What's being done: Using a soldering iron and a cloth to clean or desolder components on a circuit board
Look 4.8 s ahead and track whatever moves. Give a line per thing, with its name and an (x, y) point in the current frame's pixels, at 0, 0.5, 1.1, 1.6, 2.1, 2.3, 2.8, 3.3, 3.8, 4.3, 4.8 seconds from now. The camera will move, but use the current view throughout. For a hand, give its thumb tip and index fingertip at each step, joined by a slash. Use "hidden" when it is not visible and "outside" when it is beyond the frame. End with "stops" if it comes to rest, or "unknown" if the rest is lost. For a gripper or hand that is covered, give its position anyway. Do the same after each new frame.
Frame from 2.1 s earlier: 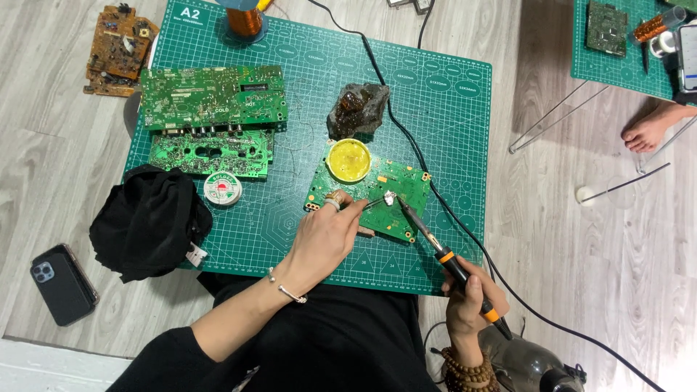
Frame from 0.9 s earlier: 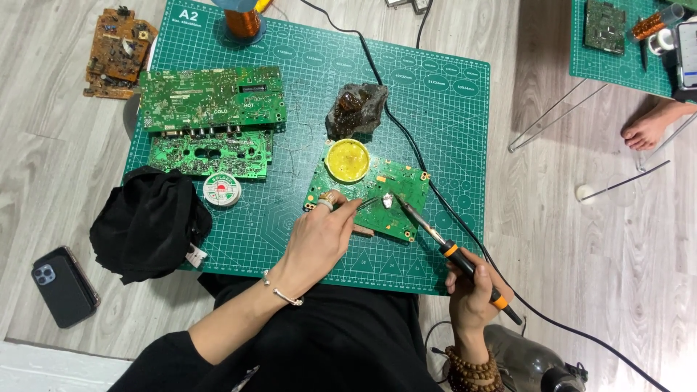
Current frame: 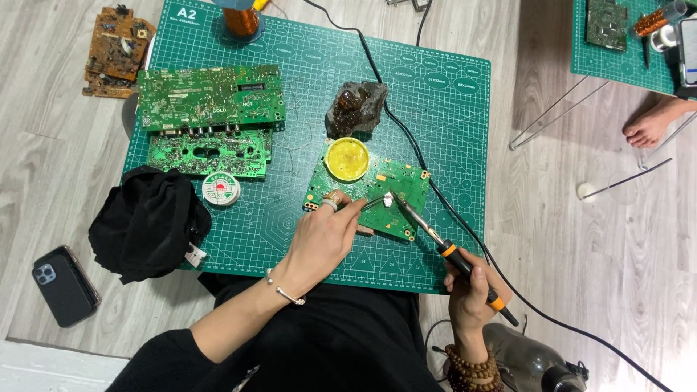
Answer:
black and orange soldering iron: (449, 250) (445, 252) (439, 255) (441, 251) (444, 250) (447, 248) (460, 242) (463, 243) stops
left hand: (353, 217)/(361, 200) (358, 216)/(365, 200) (354, 218)/(363, 201) (354, 223)/(365, 205) (358, 224)/(365, 207) (359, 223)/(366, 208) (364, 224)/(368, 205) (366, 222)/(372, 206) (369, 221)/(374, 205) (368, 220)/(373, 204) (369, 214)/(374, 201)
right hand: (478, 267)/(461, 251) (470, 269)/(456, 251) (459, 274)/(450, 257) (461, 269)/(452, 252) (467, 269)/(457, 251) (470, 265)/(459, 248) (486, 260)/(471, 242) (491, 260)/(475, 241) (496, 264)/(478, 244) (494, 258)/(477, 241) (496, 256)/(479, 239)

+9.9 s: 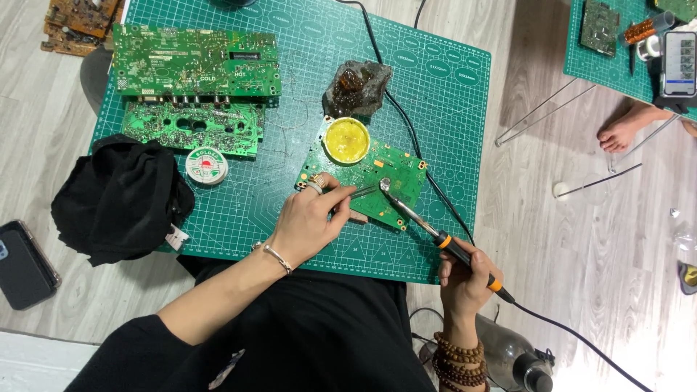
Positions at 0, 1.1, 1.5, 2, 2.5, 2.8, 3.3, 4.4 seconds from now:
black and orange soldering iron: (445, 242) (443, 240) (443, 239) (445, 238) (443, 235) (436, 231) (438, 217) (436, 215)
right hand: (480, 253)/(459, 237) (476, 252)/(456, 236) (476, 251)/(456, 235) (478, 250)/(459, 233) (475, 248)/(456, 233) (464, 246)/(448, 230) (466, 234)/(449, 216) (462, 227)/(448, 215)

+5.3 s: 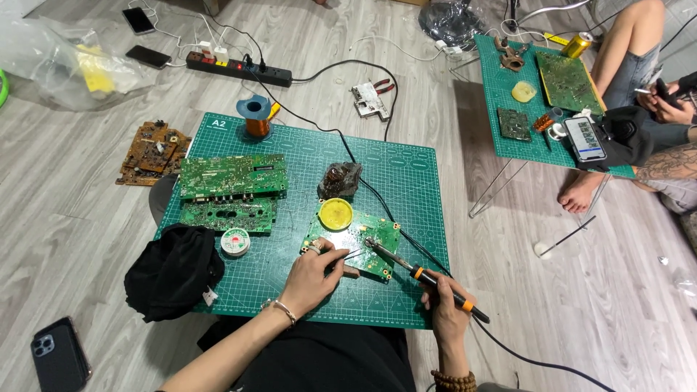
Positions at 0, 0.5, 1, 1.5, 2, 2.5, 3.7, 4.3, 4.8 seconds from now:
right hand: (441, 278)/(428, 271) (444, 277)/(430, 271) (442, 277)/(430, 270) (444, 276)/(432, 268) (446, 278)/(431, 271) (448, 278)/(434, 271) (455, 280)/(440, 273) stops

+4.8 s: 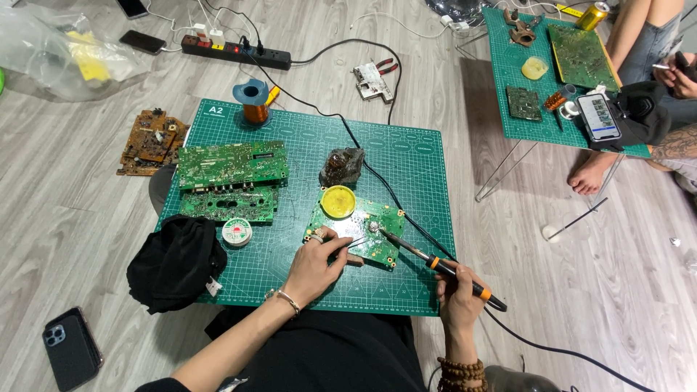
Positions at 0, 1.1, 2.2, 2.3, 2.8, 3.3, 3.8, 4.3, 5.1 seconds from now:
black and orange soldering iron: (435, 262) (433, 261) (431, 260) (432, 260) (429, 260) (432, 268) (438, 286) (443, 286) (446, 285)
right hand: (462, 268)/(448, 261) (461, 266)/(446, 258) (457, 265)/(442, 258) (457, 264)/(442, 257) (455, 265)/(441, 259) (458, 272)/(444, 265) (465, 288)/(451, 282) (469, 287)/(455, 282) (472, 285)/(456, 281)

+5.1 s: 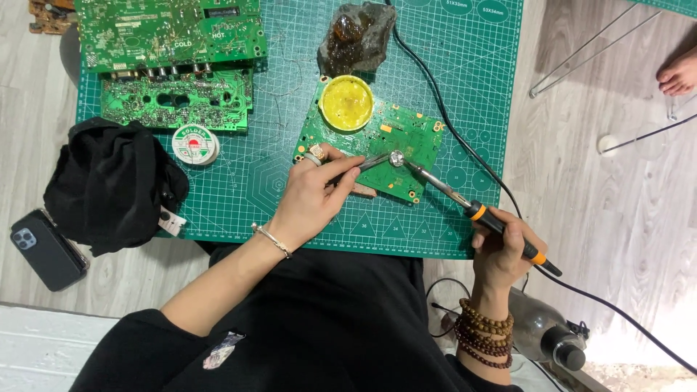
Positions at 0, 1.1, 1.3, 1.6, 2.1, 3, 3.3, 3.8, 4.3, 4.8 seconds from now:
black and orange soldering iron: (478, 212) (460, 210) (461, 211) (455, 214) (450, 217) (466, 210) (469, 208) (477, 209) (473, 211) (466, 214)
metal tweezers: (364, 166) (337, 192) (338, 199) (336, 199) (329, 201) (328, 202) (325, 188) (346, 158) (338, 174) (314, 150)
flat silver solder blob: (396, 158) (373, 169) (370, 172) (365, 175) (361, 181) (358, 184) (352, 169) (365, 151) (375, 164) (375, 164)
left hand: (354, 171)/(365, 162) (329, 193)/(328, 185) (327, 200)/(328, 189) (325, 201)/(327, 190) (318, 205)/(322, 194) (319, 205)/(333, 201) (314, 193)/(327, 189) (326, 165)/(343, 154) (315, 179)/(337, 173) (300, 167)/(313, 145)
right hand: (515, 222)/(492, 208) (493, 217)/(475, 206) (494, 219)/(474, 206) (487, 221)/(469, 210) (481, 226)/(465, 217) (498, 218)/(479, 206) (501, 218)/(483, 204) (515, 219)/(492, 207) (512, 220)/(487, 207) (501, 225)/(480, 211)

